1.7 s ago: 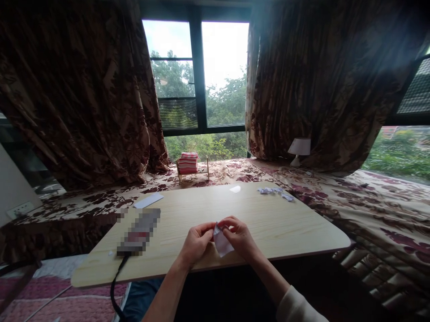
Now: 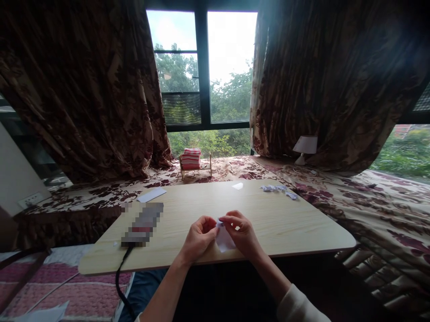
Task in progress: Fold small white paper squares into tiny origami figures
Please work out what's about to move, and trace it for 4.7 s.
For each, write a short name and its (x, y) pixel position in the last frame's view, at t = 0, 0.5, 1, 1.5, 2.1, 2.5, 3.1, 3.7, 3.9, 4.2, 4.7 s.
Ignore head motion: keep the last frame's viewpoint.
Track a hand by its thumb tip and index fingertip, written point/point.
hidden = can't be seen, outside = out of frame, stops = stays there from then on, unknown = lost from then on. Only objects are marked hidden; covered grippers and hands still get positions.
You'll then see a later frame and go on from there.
left hand: (221, 228)/(216, 226) (220, 228)/(217, 226) (217, 224)/(216, 226) (218, 227)/(216, 225) (220, 225)/(224, 228) (221, 226)/(222, 234) (221, 227)/(223, 231) (221, 228)/(223, 232) (222, 228)/(223, 233) (222, 228)/(224, 234) (219, 226)/(219, 237)

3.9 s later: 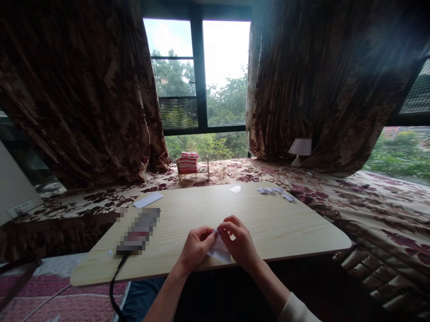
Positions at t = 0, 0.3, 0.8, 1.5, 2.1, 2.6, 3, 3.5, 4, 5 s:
left hand: (220, 233)/(221, 239) (219, 233)/(221, 239) (216, 231)/(217, 242) (216, 234)/(222, 238) (217, 233)/(221, 241) (218, 233)/(220, 243) (212, 229)/(216, 238) (220, 222)/(222, 227) (221, 225)/(219, 235) (220, 227)/(218, 237)
right hand: (222, 230)/(217, 232) (222, 231)/(216, 233) (222, 232)/(216, 230) (221, 227)/(218, 233) (220, 228)/(218, 232) (222, 225)/(221, 233) (221, 223)/(222, 232) (221, 226)/(221, 234) (225, 222)/(225, 231) (222, 225)/(223, 232)

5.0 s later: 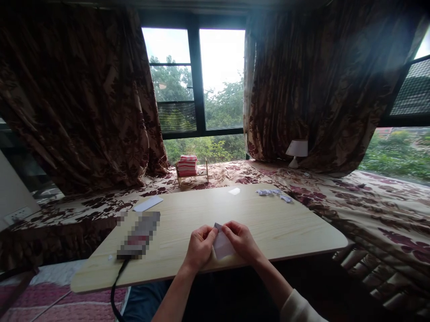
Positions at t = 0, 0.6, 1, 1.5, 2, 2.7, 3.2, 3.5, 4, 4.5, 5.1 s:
left hand: (219, 229)/(218, 239) (215, 231)/(221, 237) (215, 230)/(217, 231) (219, 231)/(215, 234) (218, 231)/(216, 235) (215, 230)/(213, 236) (217, 233)/(217, 239) (219, 232)/(218, 231) stops
right hand: (222, 227)/(223, 235) (226, 223)/(225, 230) (227, 222)/(225, 230) (227, 221)/(226, 229) (225, 223)/(224, 229) (225, 224)/(222, 228) (222, 227)/(220, 232) (222, 226)/(221, 231) (222, 225)/(218, 229) (228, 220)/(224, 224) (225, 225)/(220, 230)

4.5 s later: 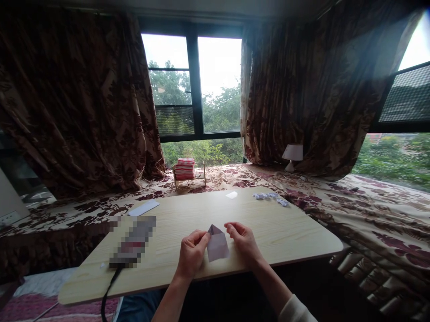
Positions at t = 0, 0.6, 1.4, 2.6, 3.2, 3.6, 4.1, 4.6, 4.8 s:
white origami paper square: (217, 244) (219, 246) (220, 249) (222, 233) (222, 238) (218, 240) (216, 239) (221, 240) (221, 240)
right hand: (225, 224)/(221, 229) (222, 230)/(217, 235) (220, 232)/(220, 239) (223, 228)/(223, 235) (224, 230)/(220, 226) (225, 237)/(215, 233) (225, 239)/(213, 234) (230, 237)/(219, 233) (230, 239)/(218, 236)

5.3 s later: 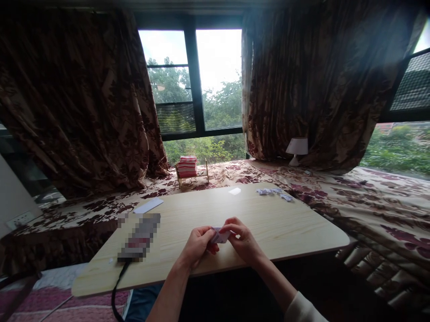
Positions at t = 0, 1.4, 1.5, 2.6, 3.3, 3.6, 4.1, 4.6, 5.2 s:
white origami paper square: (220, 235) (219, 234) (220, 235) (218, 226) (226, 231) (227, 233) (229, 231) (230, 235) (225, 226)
left hand: (218, 229)/(221, 237) (214, 226)/(216, 238) (216, 227)/(218, 238) (211, 223)/(214, 232) (222, 227)/(224, 233) (224, 228)/(225, 235) (224, 228)/(225, 233) (226, 232)/(230, 236) (222, 227)/(225, 230)
right hand: (229, 234)/(219, 234) (231, 225)/(224, 226) (225, 226)/(222, 229) (227, 221)/(225, 228) (224, 227)/(227, 234) (227, 224)/(233, 234) (230, 221)/(232, 230) (226, 227)/(226, 231) (229, 221)/(226, 224)

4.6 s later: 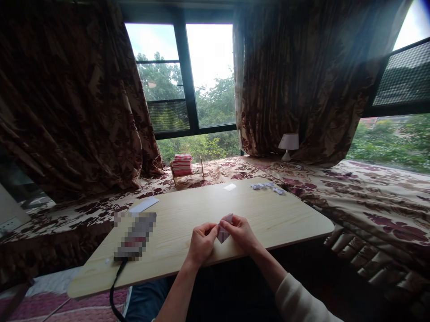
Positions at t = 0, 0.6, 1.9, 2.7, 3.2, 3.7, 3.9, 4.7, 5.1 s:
white origami paper square: (224, 229) (219, 221) (221, 229) (220, 229) (220, 228) (223, 227) (222, 227) (222, 227) (223, 233)

